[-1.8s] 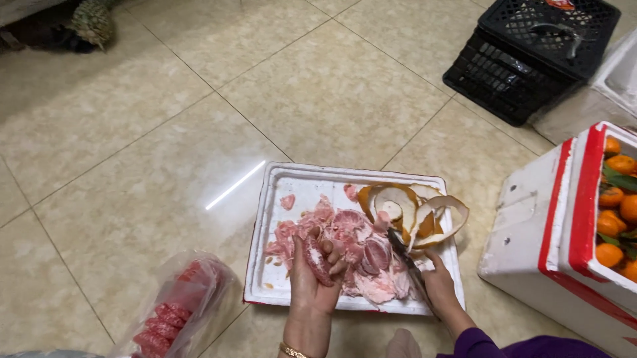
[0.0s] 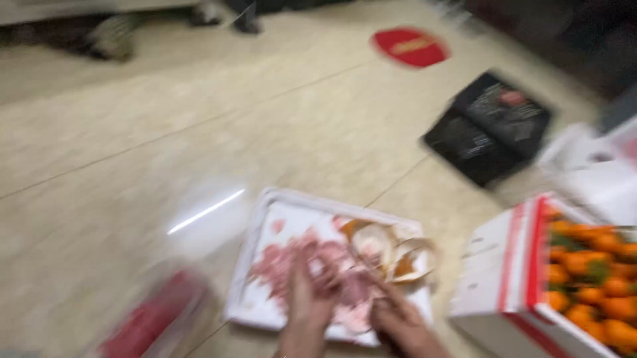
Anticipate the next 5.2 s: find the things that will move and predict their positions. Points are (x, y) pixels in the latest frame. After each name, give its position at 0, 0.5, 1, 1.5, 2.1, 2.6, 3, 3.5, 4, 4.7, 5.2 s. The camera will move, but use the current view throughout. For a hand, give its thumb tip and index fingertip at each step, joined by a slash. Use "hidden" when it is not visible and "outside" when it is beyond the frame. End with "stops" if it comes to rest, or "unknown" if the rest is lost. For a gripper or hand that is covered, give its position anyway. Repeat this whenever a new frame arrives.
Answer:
dark-bladed knife with wooden handle: (370, 303) (343, 334) (344, 330) (345, 319) (350, 326) (343, 319) (332, 331) (343, 316) (415, 292) (343, 319) (342, 311)
peeled pink pomelo segment: (318, 268) (308, 276) (316, 281) (325, 277) (325, 277) (320, 283) (313, 280) (315, 276) (323, 285) (316, 272) (320, 271)
left hand: (314, 239)/(322, 240) (290, 250)/(309, 252) (295, 253)/(318, 254) (308, 253)/(328, 261) (305, 252)/(322, 259) (291, 262)/(311, 257) (277, 258)/(300, 252) (298, 270)/(311, 257) (304, 253)/(322, 248) (291, 255)/(309, 248) (310, 265)/(321, 253)
right hand: (372, 320)/(363, 280) (339, 355)/(344, 296) (337, 347)/(340, 291) (348, 342)/(343, 299) (355, 344)/(353, 280) (341, 338)/(341, 283) (331, 354)/(334, 291) (331, 335)/(328, 285) (405, 277)/(389, 257) (334, 342)/(335, 281) (329, 336)/(334, 291)

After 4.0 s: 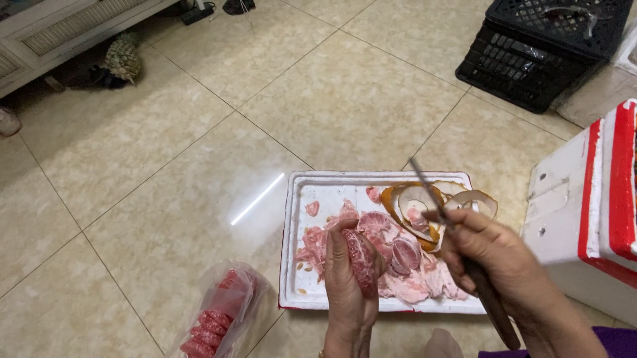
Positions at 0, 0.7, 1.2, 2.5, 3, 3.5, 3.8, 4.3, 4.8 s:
dark-bladed knife with wooden handle: (464, 254) (384, 298) (383, 287) (398, 301) (399, 297) (409, 301) (416, 297) (498, 305) (498, 289)
peeled pink pomelo segment: (362, 261) (352, 249) (357, 248) (367, 261) (378, 269) (375, 273) (384, 274) (386, 281) (379, 271)
left hand: (335, 233)/(355, 223) (322, 238)/(341, 226) (343, 244)/(355, 229) (347, 263)/(356, 238) (356, 273)/(362, 248) (364, 282)/(371, 256) (370, 281)/(380, 257) (370, 267)/(382, 253) (364, 269)/(377, 252)
right hand: (451, 239)/(430, 219) (382, 318)/(374, 256) (379, 310)/(375, 265) (404, 328)/(381, 263) (408, 321)/(380, 260) (421, 324)/(388, 265) (427, 326)/(404, 271) (481, 287)/(445, 240) unknown

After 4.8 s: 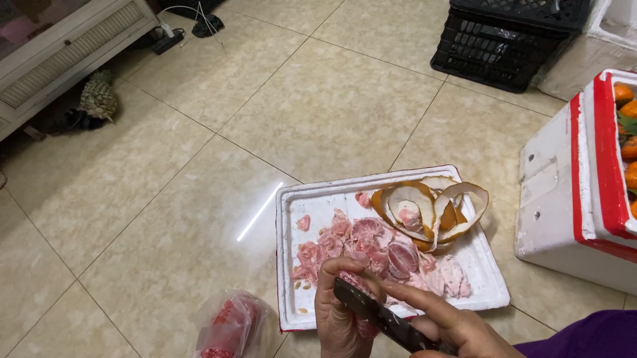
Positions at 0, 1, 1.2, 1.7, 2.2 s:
dark-bladed knife with wooden handle: (480, 301) (477, 269) (418, 317) (418, 311) (460, 259)
peeled pink pomelo segment: (360, 293) (375, 300) (381, 302) (384, 314) (374, 284)
left hand: (343, 296)/(359, 272) (361, 293)/(376, 271) (369, 294)/(377, 252) (379, 298)/(383, 275) (352, 260)/(367, 256)

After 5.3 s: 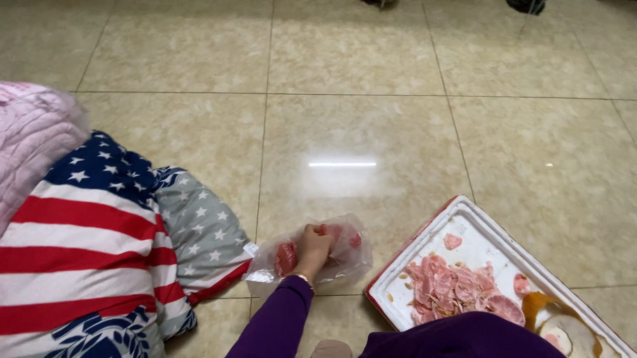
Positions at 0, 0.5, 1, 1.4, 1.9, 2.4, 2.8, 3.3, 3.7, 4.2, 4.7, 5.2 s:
dark-bladed knife with wooden handle: hidden hidden hidden hidden hidden outside outside outside (586, 328) outside outside outside
pomelo segment with pale membrane: (504, 309) (504, 309) (504, 309) (504, 309) (504, 309) (504, 309) (504, 309) (504, 309) (516, 321) (482, 340) (432, 306) (443, 311)
left hand: (336, 232)/(325, 232) (312, 233)/(311, 218) (304, 214)/(307, 213) (337, 227)/(318, 230) (345, 247)/(331, 240) (313, 222)/(306, 208) (519, 301)/(539, 262) outside outside (546, 352)/(526, 337) (464, 310)/(462, 305) (476, 305)/(470, 302)

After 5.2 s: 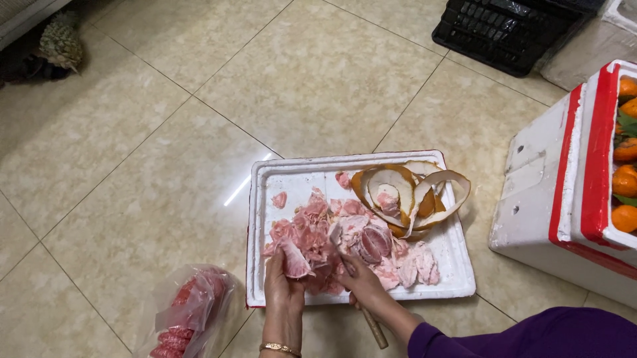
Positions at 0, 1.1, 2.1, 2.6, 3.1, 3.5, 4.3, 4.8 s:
dark-bladed knife with wooden handle: (358, 288) (322, 302) (335, 301) (338, 277) (362, 278) (360, 276) (368, 272) (377, 249)
pomelo segment with pale membrane: (296, 260) (299, 253) (318, 255) (331, 275) (339, 275) (339, 271) (336, 275) (328, 272)
left hand: (280, 249)/(280, 249) (272, 251)/(283, 237) (293, 244)/(306, 239) (308, 247)/(317, 261) (326, 261)/(330, 251) (324, 262)/(322, 253) (317, 260)/(322, 261) (299, 267)/(312, 258)
right hand: (339, 275)/(342, 254) (318, 315)/(316, 279) (328, 317)/(330, 255) (335, 294)/(327, 256) (359, 268)/(345, 264) (352, 264)/(342, 262) (361, 261)/(351, 255) (363, 227)/(359, 232)

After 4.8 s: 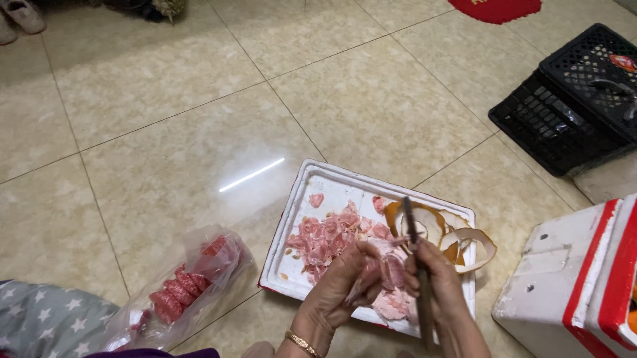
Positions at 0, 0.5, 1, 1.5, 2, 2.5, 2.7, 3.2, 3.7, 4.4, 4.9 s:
dark-bladed knife with wooden handle: (420, 271) (392, 301) (368, 290) (372, 289) (387, 307) (437, 283) (431, 297) (429, 296) (434, 295) (474, 260) (472, 251)
pomelo segment with pale membrane: (366, 275) (349, 256) (350, 253) (355, 253) (359, 259) (339, 271) (338, 285) (351, 290) (378, 312) hidden hidden
left hand: (369, 255)/(375, 253) (335, 229)/(352, 232) (337, 236)/(348, 241) (339, 233)/(350, 248) (341, 235)/(358, 242) (327, 240)/(349, 251) (334, 253)/(350, 281) (353, 270)/(372, 289) (388, 298)/(402, 305) (424, 321)/(450, 279) (456, 295)/(450, 273)
right hand: (413, 247)/(406, 250) (378, 294)/(377, 249) (361, 298)/(358, 264) (364, 297)/(366, 271) (378, 289)/(373, 269) (426, 273)/(449, 263) (423, 286)/(449, 271) (426, 272)/(441, 253) (434, 269)/(436, 234) (462, 285)/(496, 212) (464, 280)/(490, 208)

